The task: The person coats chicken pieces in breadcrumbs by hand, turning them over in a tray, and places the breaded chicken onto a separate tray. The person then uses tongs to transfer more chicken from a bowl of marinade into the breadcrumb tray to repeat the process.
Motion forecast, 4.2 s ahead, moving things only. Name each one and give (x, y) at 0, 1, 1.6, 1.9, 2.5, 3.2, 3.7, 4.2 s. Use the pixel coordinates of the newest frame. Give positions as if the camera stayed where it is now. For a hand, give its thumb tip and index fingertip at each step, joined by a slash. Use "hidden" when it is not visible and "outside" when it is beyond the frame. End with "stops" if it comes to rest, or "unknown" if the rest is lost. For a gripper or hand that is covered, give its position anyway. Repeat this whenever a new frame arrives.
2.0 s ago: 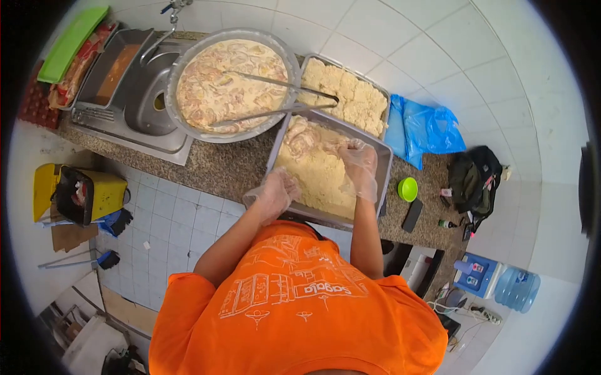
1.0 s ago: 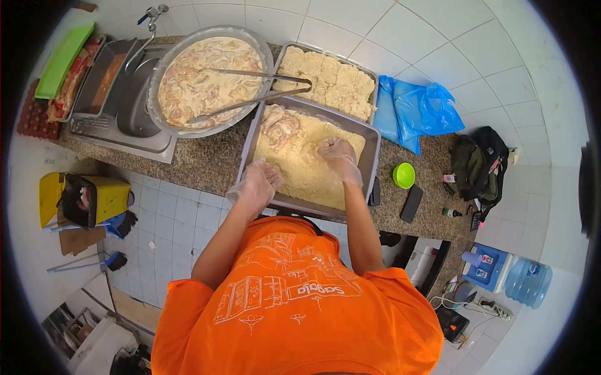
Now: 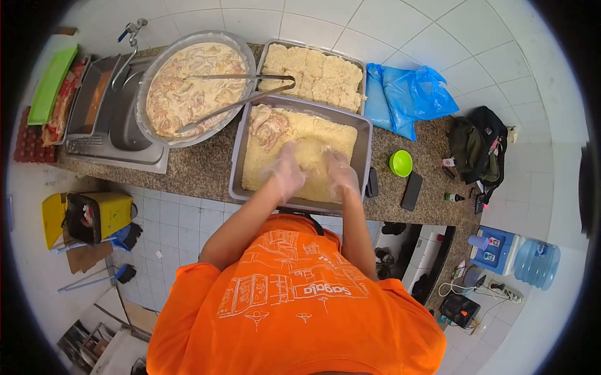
chicken piece: hidden (327, 146) (319, 149) (323, 149) (332, 149) (328, 145) (333, 60) (274, 53)
left hand: (292, 141)/(312, 142) (256, 155)/(264, 160) (307, 142)/(321, 144) (281, 147)/(291, 150) (257, 159)/(263, 166) (255, 158)/(265, 167) (250, 159)/(260, 165) (247, 162)/(257, 167)
right hand: (327, 161)/(331, 151) (317, 145)/(325, 143) (329, 161)/(331, 153) (311, 154)/(309, 148) (325, 144)/(334, 143) (334, 142)/(334, 131) (335, 64)/(330, 52) (277, 45)/(274, 40)

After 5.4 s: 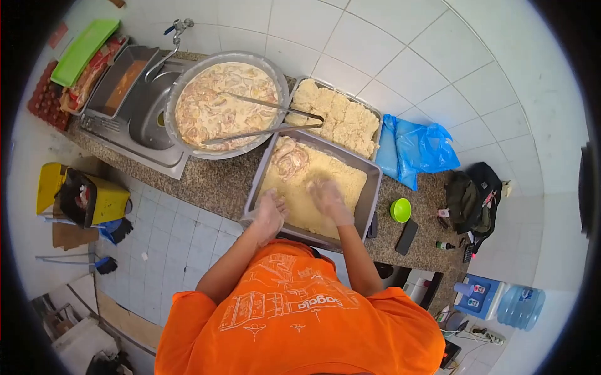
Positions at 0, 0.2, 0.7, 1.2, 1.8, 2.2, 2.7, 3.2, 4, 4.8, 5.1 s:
chicken piece: (295, 158) (295, 158) (295, 158) (295, 158) (295, 158) (301, 160) (313, 172) (330, 181) (336, 194) (338, 195) (345, 195)
chicken piece: (286, 167) (286, 167) (286, 167) (286, 167) (286, 167) (286, 167) (305, 178) (306, 170) stops
left hand: (274, 185)/(278, 191) (271, 187)/(275, 192) (272, 186)/(277, 192) (270, 185)/(275, 192) (269, 186)/(277, 192) (268, 186)/(276, 191) (270, 186)/(279, 191) (272, 186)/(278, 190) (322, 190)/(332, 198) (280, 188)/(283, 196) (287, 187)/(285, 194)
right hand: (315, 184)/(319, 184) (311, 184)/(317, 179) (314, 187)/(316, 181) (314, 161)/(314, 164) (307, 156)/(311, 159) (312, 158)/(317, 157) (315, 164)/(317, 166) (339, 176)/(343, 178) (339, 203)/(337, 209) (335, 189)/(343, 186) (337, 194)/(343, 185)

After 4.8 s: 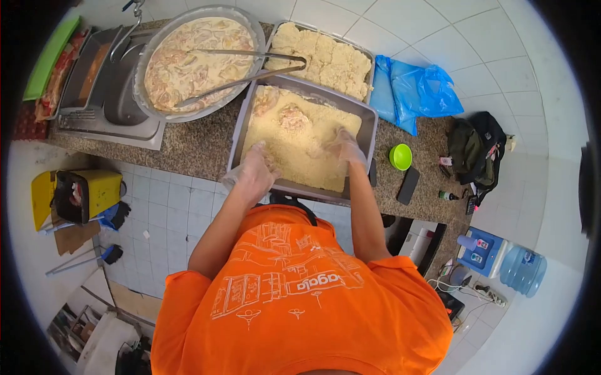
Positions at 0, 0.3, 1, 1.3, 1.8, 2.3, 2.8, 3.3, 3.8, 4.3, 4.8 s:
chicken piece: (331, 142) (337, 142) (332, 139) (330, 137) (341, 145) (339, 140) (338, 77) (331, 112) (323, 144) stops
left hand: (262, 141)/(269, 149) (271, 139)/(271, 146) (323, 122)/(335, 126) (275, 132)/(284, 137) (257, 142)/(264, 150) (256, 141)/(265, 150) (250, 143)/(261, 148) (252, 142)/(260, 148) (291, 139)/(300, 145) (314, 154)/(316, 148) (259, 145)/(272, 148)
right hand: (327, 136)/(336, 133) (328, 141)/(335, 131) (346, 142)/(347, 136) (328, 142)/(328, 135) (338, 134)/(345, 132) (338, 140)/(340, 129) (346, 69)/(338, 56) (341, 106)/(330, 94) (342, 152)/(347, 142) (339, 151)/(339, 143) (325, 141)/(325, 139)

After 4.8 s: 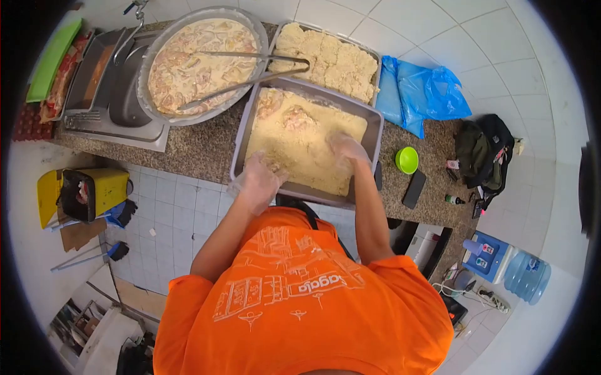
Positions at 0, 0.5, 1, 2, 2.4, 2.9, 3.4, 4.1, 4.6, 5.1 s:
chicken piece: (332, 144) (335, 143) (328, 147) (341, 140) (336, 143) (336, 90) (310, 36) (311, 42) stops
chicken piece: (299, 119) (299, 119) (299, 119) (299, 119) (299, 119) (299, 119) (299, 119) (299, 119) (296, 119) (309, 128)
left hand: (261, 148)/(275, 151) (265, 147)/(276, 155) (303, 148)/(314, 154) (263, 143)/(275, 144) (261, 141)/(269, 146) stops
right hand: (330, 143)/(330, 141) (337, 149)/(328, 140) (335, 166)/(340, 158) (339, 138)/(346, 132) (338, 149)/(343, 135) (347, 86)/(346, 70) (313, 30)/(312, 24) (334, 101)/(338, 93) (306, 122)/(313, 123) (309, 129)/(317, 122)

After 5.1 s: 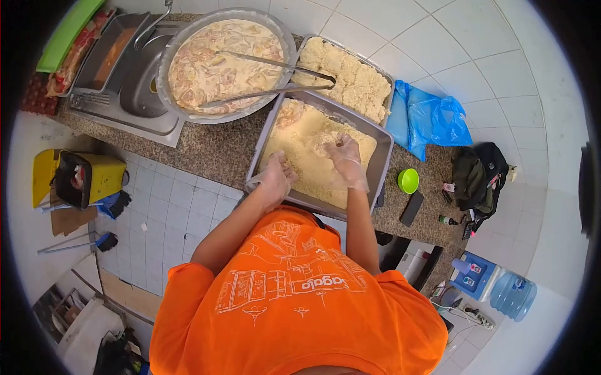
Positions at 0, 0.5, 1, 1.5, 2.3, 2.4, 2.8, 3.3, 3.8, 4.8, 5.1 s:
chicken piece: (328, 143) (336, 155) (337, 156) (339, 158) (332, 153) (333, 152) (336, 154) (340, 156) (334, 152) (343, 157) (342, 152)
left hand: (281, 149)/(287, 156) (305, 151)/(310, 155) (320, 137)/(331, 144) (286, 151)/(288, 161) (322, 158)/(329, 167) (324, 156)/(333, 162) (296, 147)/(303, 150) (283, 151)/(284, 160) (313, 157)/(321, 162) (283, 152)/(286, 159) (283, 150)/(288, 159)
right hand: (329, 144)/(335, 138) (343, 174)/(348, 168) (342, 158)/(345, 152) (342, 154)/(354, 147) (339, 169)/(339, 168) (341, 171)/(340, 168) (339, 155)/(340, 145) (337, 154)/(347, 144) (329, 178)/(337, 171) (342, 153)/(348, 150) (339, 157)/(351, 154)

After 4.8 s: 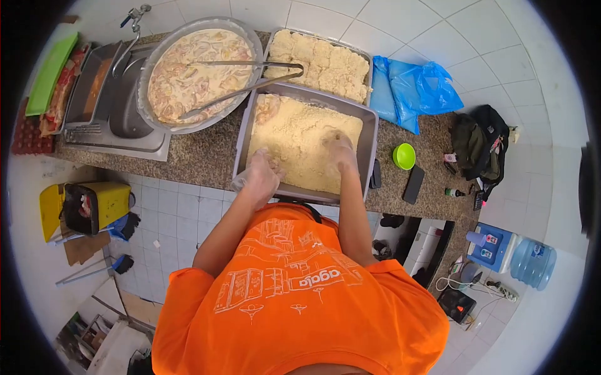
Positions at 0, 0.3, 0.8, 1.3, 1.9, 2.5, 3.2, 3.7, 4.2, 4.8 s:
chicken piece: (329, 142) (325, 137) (330, 100) (325, 51) stops
chicken piece: (267, 109) (267, 109) (267, 109) (267, 109) (267, 109) (265, 109) (305, 125) (308, 137) (297, 136) (303, 140)
left hand: (264, 147)/(270, 154) (264, 145)/(273, 153) (261, 148)/(270, 153) (254, 150)/(265, 153) (255, 149)/(262, 152) (254, 148)/(258, 151) (256, 149)/(263, 152) (278, 144)/(276, 149) (263, 142)/(266, 145) (285, 145)/(297, 147)
right hand: (326, 139)/(333, 135) (322, 142)/(336, 137) (340, 95)/(342, 78) (320, 40)/(324, 33) (317, 93)/(318, 82) (256, 100)/(263, 99) (320, 132)/(321, 133) (330, 147)/(335, 147) (296, 132)/(296, 130) (322, 161)/(327, 150)

